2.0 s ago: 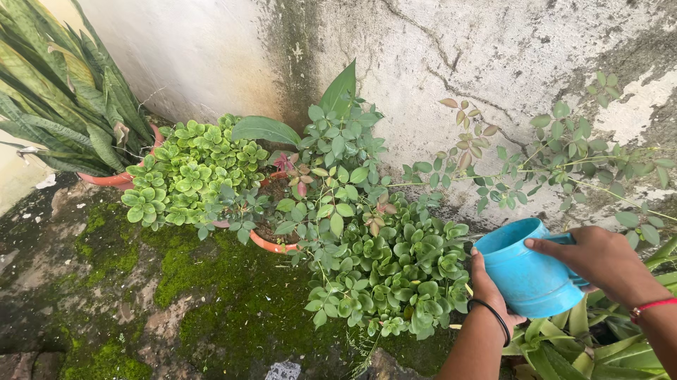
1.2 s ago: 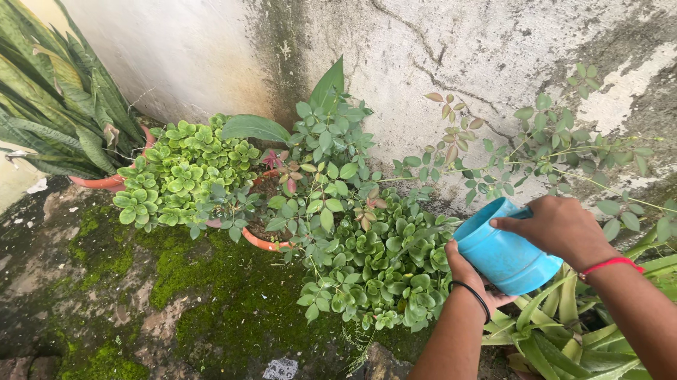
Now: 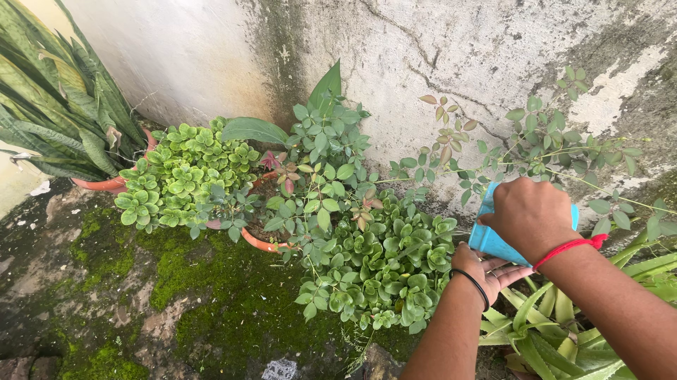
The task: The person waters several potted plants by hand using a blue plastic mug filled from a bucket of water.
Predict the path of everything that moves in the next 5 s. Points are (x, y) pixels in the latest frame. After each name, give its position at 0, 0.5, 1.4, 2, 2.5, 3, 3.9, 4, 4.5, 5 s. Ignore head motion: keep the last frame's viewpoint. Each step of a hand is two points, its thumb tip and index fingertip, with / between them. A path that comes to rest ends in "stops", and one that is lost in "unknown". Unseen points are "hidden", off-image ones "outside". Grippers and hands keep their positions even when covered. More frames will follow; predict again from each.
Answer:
blue plastic mug: (506, 232) (500, 235) (470, 214) (278, 231) outside hidden hidden hidden hidden hidden
left hand: (471, 245)/(496, 248) (466, 240)/(493, 244) (453, 203)/(424, 211) (245, 252)/(222, 245) outside unknown
right hand: (479, 226)/(508, 209) (479, 223)/(511, 212) (518, 202)/(522, 208) (319, 217)/(330, 202) outside unknown

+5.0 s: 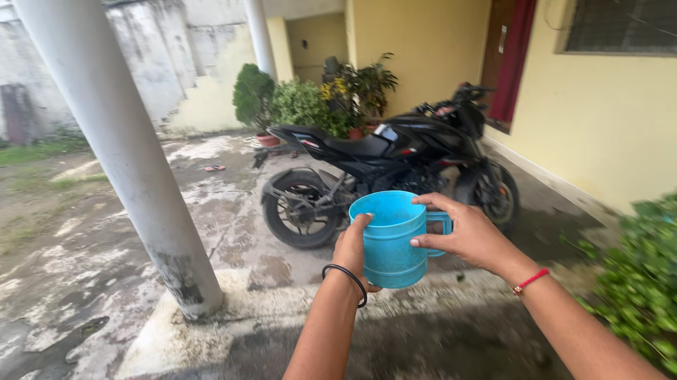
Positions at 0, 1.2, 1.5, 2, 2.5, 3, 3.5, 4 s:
blue plastic mug: (391, 239) (282, 138) (282, 123) (267, 115) (246, 106) (240, 104) (238, 103) (232, 101)
left hand: (368, 214)/(361, 227) (271, 124)/(277, 139) (272, 112)/(274, 125) (258, 106)/(260, 118) (239, 99)/(243, 108) (234, 97)/(237, 107) (231, 96)/(234, 104) (227, 94)/(230, 103)
right hand: (414, 244)/(414, 206) (287, 134)/(293, 122) (287, 120)/(291, 108) (271, 111)/(273, 102) (248, 103)/(251, 95) (242, 101)/(245, 95) (238, 101)/(243, 93) (231, 99)/(236, 92)

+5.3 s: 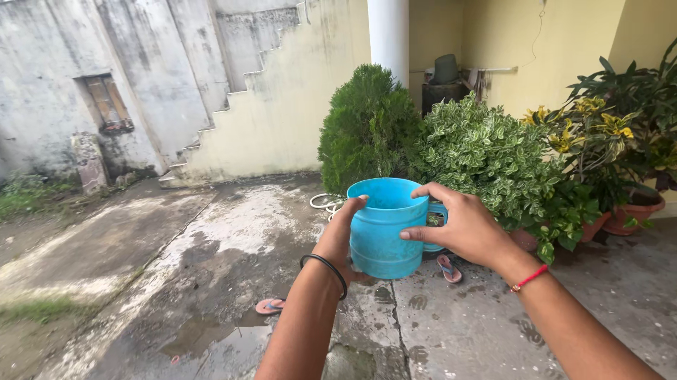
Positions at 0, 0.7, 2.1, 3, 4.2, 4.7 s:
blue plastic mug: (387, 228) (319, 166) (292, 128) (296, 112) (304, 99) (312, 98)
left hand: (362, 199)/(365, 214) (301, 147)/(308, 163) (284, 117)/(288, 126) (289, 104)/(293, 112) (299, 92)/(302, 98) (308, 92)/(312, 96)
right hand: (404, 238)/(417, 196) (323, 168)/(335, 147) (291, 129)/(302, 119) (296, 113)/(303, 107) (305, 100)/(312, 95) (311, 98)/(318, 95)

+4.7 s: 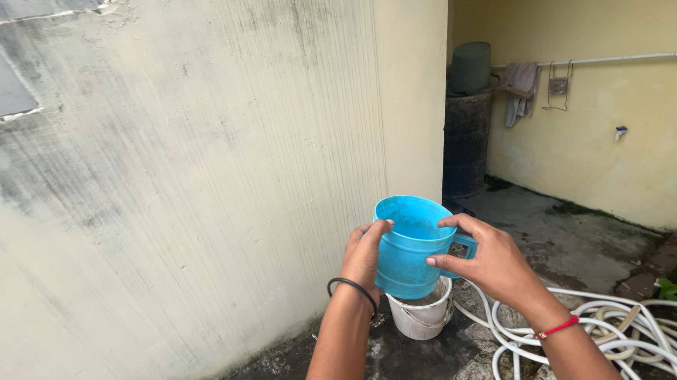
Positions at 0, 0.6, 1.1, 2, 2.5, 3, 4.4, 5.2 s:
blue plastic mug: (411, 247) (385, 196) (393, 160) (417, 167) (423, 211) (425, 257) (426, 324) (428, 321)
left hand: (388, 224)/(378, 225) (367, 177)/(369, 186) (380, 145)/(383, 155) (410, 155)/(417, 164) (415, 202)/(419, 209) (416, 252)/(421, 255) (426, 312)/(427, 308) (422, 315)/(421, 313)
right hand: (428, 261)/(445, 228) (390, 204)/(410, 186) (395, 165)/(413, 153) (412, 173)/(429, 169) (419, 218)/(430, 214) (421, 265)/(432, 263) (428, 319)/(445, 326) (426, 321)/(439, 324)

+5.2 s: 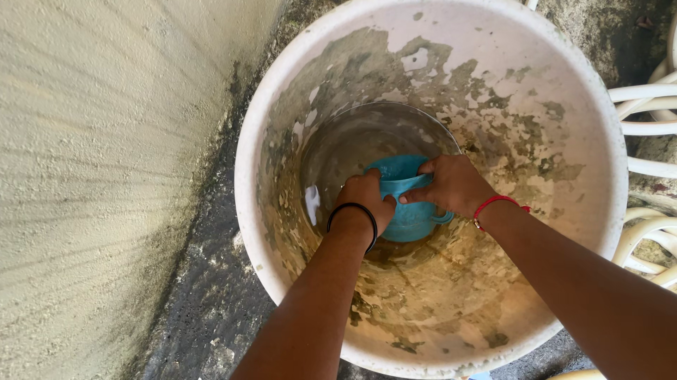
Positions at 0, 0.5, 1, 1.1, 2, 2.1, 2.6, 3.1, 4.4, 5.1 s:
blue plastic mug: (405, 198) (411, 174) (410, 186) (412, 190) (405, 174) (405, 170) (423, 170) (543, 135) hidden hidden
left hand: (390, 200)/(373, 177) (383, 218)/(376, 181) (375, 222)/(372, 187) (374, 221)/(374, 183) (382, 222)/(377, 181) (380, 223)/(374, 177) (386, 218)/(383, 128) (489, 267)/(467, 189) unknown
right hand: (405, 204)/(422, 179) (426, 205)/(440, 183) (415, 210)/(431, 194) (415, 213)/(433, 198) (423, 203)/(431, 188) (423, 201)/(434, 195) (431, 214)/(447, 195) (572, 253)/(609, 208) unknown

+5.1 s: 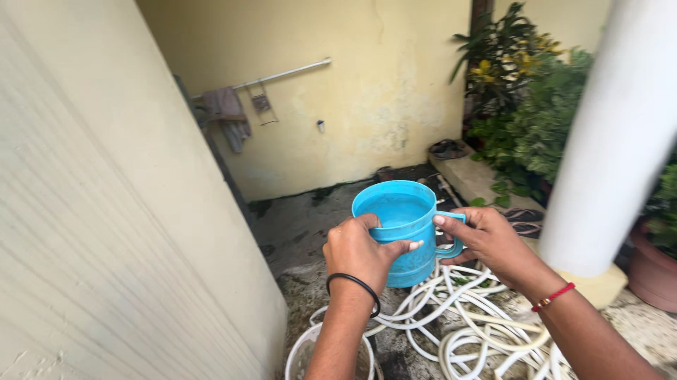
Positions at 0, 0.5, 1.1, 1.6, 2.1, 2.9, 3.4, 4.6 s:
blue plastic mug: (397, 232) (594, 230) outside outside outside outside outside outside
left hand: (415, 247)/(377, 243) (636, 253)/(570, 236) outside outside outside outside outside outside
right hand: (440, 220)/(429, 228) (672, 220)/(641, 240) outside outside outside outside outside outside

